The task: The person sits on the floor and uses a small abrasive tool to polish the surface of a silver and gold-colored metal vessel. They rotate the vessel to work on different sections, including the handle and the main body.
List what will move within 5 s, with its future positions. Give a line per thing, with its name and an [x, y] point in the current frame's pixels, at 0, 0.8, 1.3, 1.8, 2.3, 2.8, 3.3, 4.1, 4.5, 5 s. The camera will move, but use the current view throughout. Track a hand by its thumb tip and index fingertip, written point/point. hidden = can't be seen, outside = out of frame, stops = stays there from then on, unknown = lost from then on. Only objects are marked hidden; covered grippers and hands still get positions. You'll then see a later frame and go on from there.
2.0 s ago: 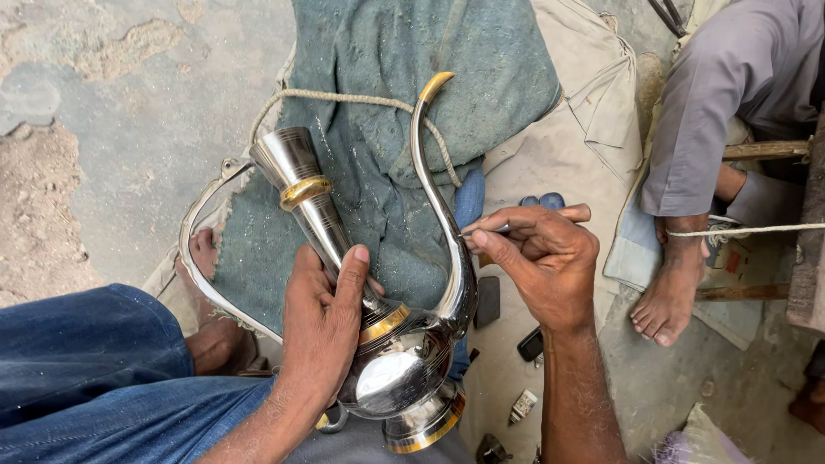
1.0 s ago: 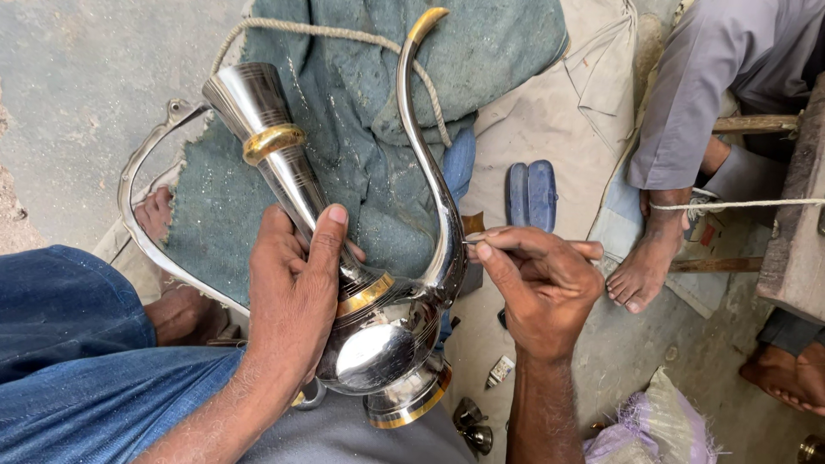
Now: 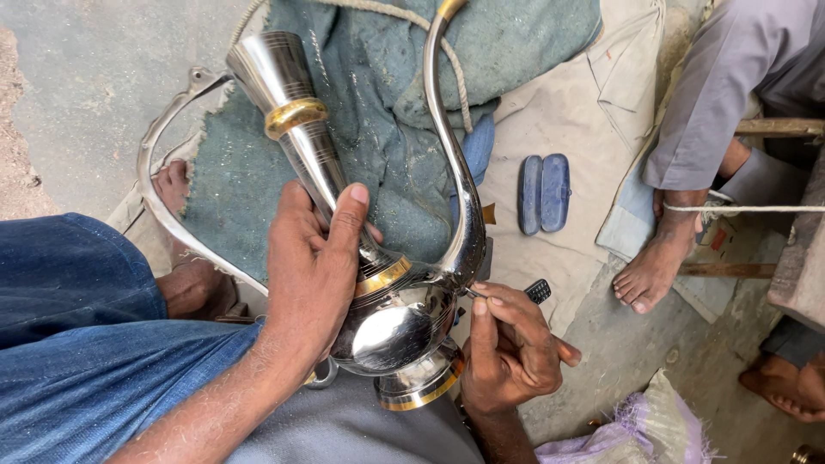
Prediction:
silver and gold metal ewer: [380, 276] [369, 273] [383, 278] [393, 277] [396, 278] [424, 281] [425, 282] [425, 285] stops
small metal scraping tool with wooden handle: [520, 322] [509, 252] [536, 282] [550, 259] [560, 277] [591, 173] [591, 174] [596, 263] [581, 304] [570, 323]
left hand: [357, 192]/[347, 205] [346, 187]/[328, 201] [362, 196]/[346, 206] [375, 194]/[356, 203] [376, 198]/[356, 208] [407, 194]/[388, 202] [407, 196]/[388, 207] [407, 200]/[391, 208] [405, 205]/[387, 213] [403, 205]/[383, 215]
right hand: [483, 300]/[498, 299] [450, 270]/[451, 250] [484, 293]/[487, 286] [483, 275]/[488, 259] [507, 286]/[514, 275] [541, 184]/[551, 165] [537, 186]/[545, 171] [547, 259]/[561, 252] [535, 292]/[553, 289] [524, 303]/[544, 304]

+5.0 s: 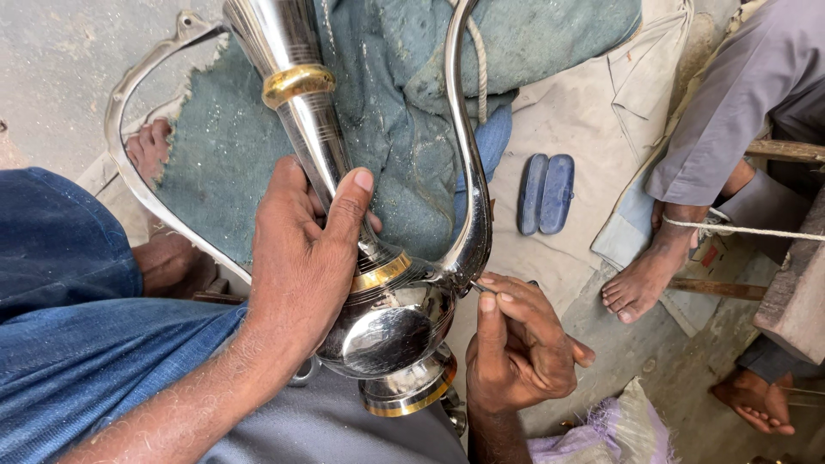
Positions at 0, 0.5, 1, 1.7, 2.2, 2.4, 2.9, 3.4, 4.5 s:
silver and gold metal ewer: [380, 271] [392, 290] [409, 128] [415, 108] [420, 110] [420, 112] [426, 122] stops
small metal scraping tool with wooden handle: [531, 320] [570, 380] [480, 319] [424, 175] [420, 174] [421, 177] [422, 191] [432, 226] [454, 251]
left hand: [366, 178]/[347, 188] [450, 167]/[406, 137] [466, 178]/[491, 165] outside outside outside outside outside outside
right hand: [489, 295]/[507, 297] [525, 355]/[548, 364] [415, 338]/[429, 328] [374, 180]/[378, 155] [371, 173]/[374, 151] [368, 177]/[372, 156] [365, 213]/[365, 200] [382, 248]/[379, 235] [404, 266]/[403, 261]

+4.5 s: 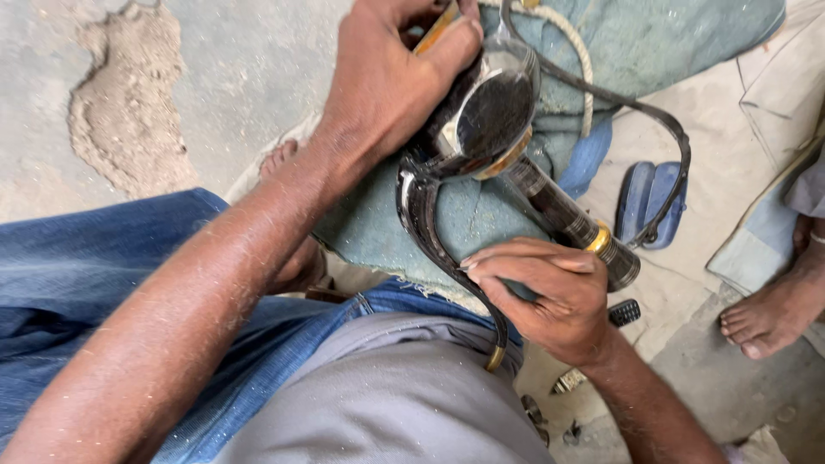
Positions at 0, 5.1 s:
small metal scraping tool with wooden handle: [526, 264] [534, 316]
right hand: [480, 274]/[479, 270] [484, 293]/[491, 284]

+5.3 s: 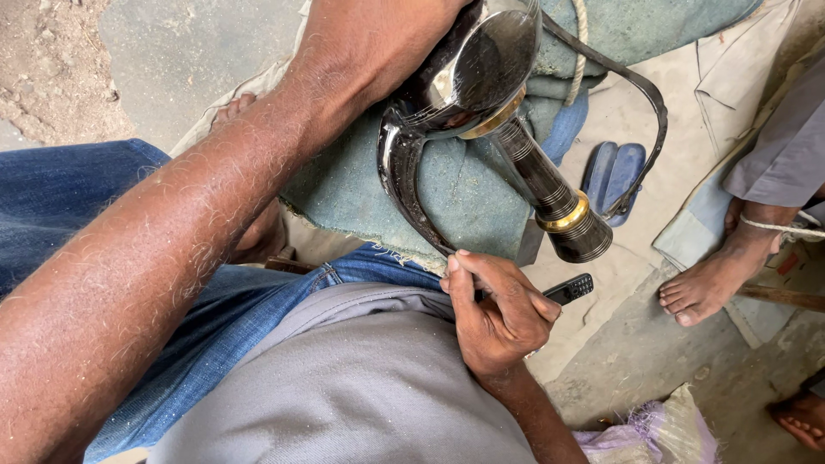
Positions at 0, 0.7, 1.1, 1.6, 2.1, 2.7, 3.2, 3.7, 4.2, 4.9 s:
silver and gold metal ewer: hidden [494, 115] [471, 97] [449, 51] [363, 77] [384, 116] [386, 123] [396, 147] [381, 196] [371, 192]
small metal scraping tool with wooden handle: [507, 284] [532, 279] [483, 304] hidden hidden [653, 226] [636, 223] [620, 220] [606, 218] [662, 159]
right hand: [457, 261]/[465, 251] [500, 267]/[511, 256] [456, 291]/[478, 282] [512, 174]/[536, 167] [543, 139]/[566, 132] [621, 226]/[638, 206] [506, 174]/[508, 160] [509, 180]/[493, 158] [554, 196]/[572, 186] [637, 127]/[650, 120]

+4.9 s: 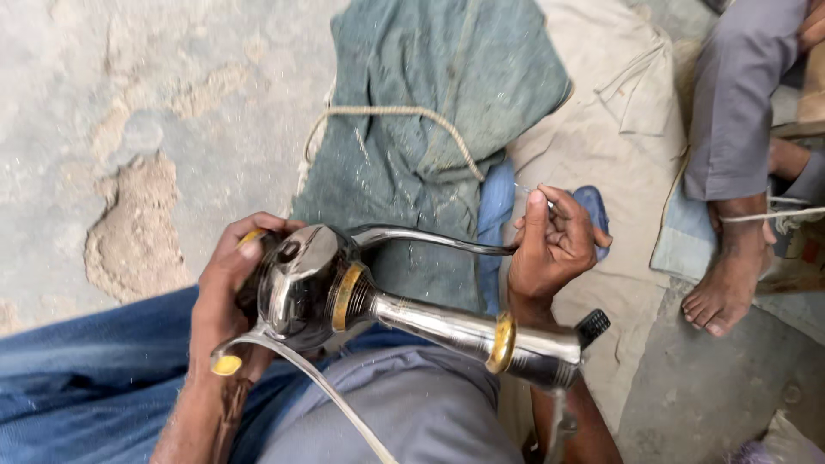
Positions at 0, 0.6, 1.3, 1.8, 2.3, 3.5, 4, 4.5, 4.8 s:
silver and gold metal ewer: [349, 296] [362, 225] [386, 207] [391, 193] [390, 188] [397, 196] [398, 199] [395, 192] [391, 188]
small metal scraping tool with wooden handle: [565, 215] [572, 231] [543, 178] [481, 104] [470, 100] [534, 156] [550, 198] [550, 147] [476, 97]
left hand: [252, 244]/[277, 223] [308, 165]/[316, 134] [359, 148]/[377, 125] [368, 142]/[384, 121] [371, 140]/[387, 117] [365, 144]/[378, 124] [363, 145]/[380, 123] [367, 138]/[385, 115] [371, 135]/[388, 114]
right hand: [536, 198]/[543, 191] [540, 216]/[550, 207] [510, 194]/[515, 172] [462, 136]/[457, 121] [453, 130]/[449, 120] [505, 178]/[506, 167] [521, 219]/[524, 206] [511, 166]/[513, 158] [453, 130]/[452, 119]

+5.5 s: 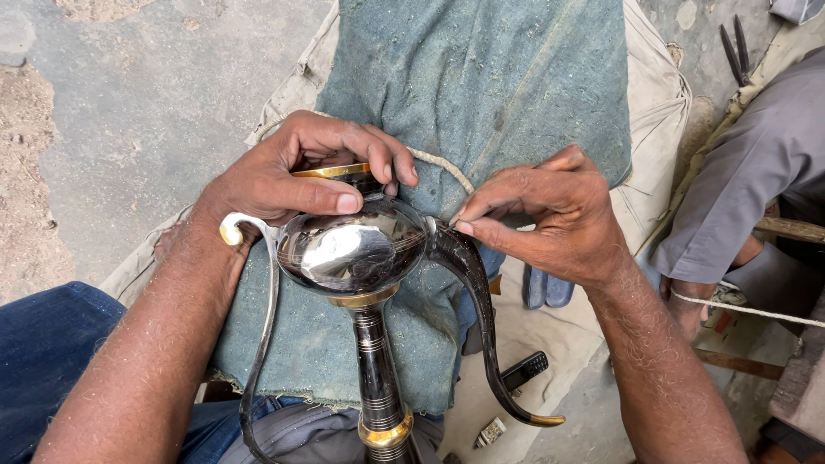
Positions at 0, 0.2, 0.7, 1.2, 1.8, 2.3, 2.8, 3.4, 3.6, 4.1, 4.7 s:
small metal scraping tool with wooden handle: [513, 193] [524, 203] [549, 251] [557, 304] [577, 325] [528, 243] [524, 245] [513, 282] [512, 291] [525, 259] [524, 265]
left hand: [352, 211]/[381, 183] [353, 211]/[376, 189] [350, 214]/[376, 190] [347, 212]/[373, 189] [355, 214]/[381, 189] [367, 209]/[394, 181] [367, 209]/[396, 181] [375, 209]/[402, 181] stops
right hand: [467, 232]/[474, 215] [479, 235]/[481, 221] [503, 266]/[513, 255] [514, 314]/[523, 302] [523, 328]/[535, 315] [474, 243]/[488, 223] [465, 239]/[474, 228] [460, 265]/[465, 261] [455, 270]/[463, 269] [471, 245]/[479, 237] [467, 254]/[477, 244]

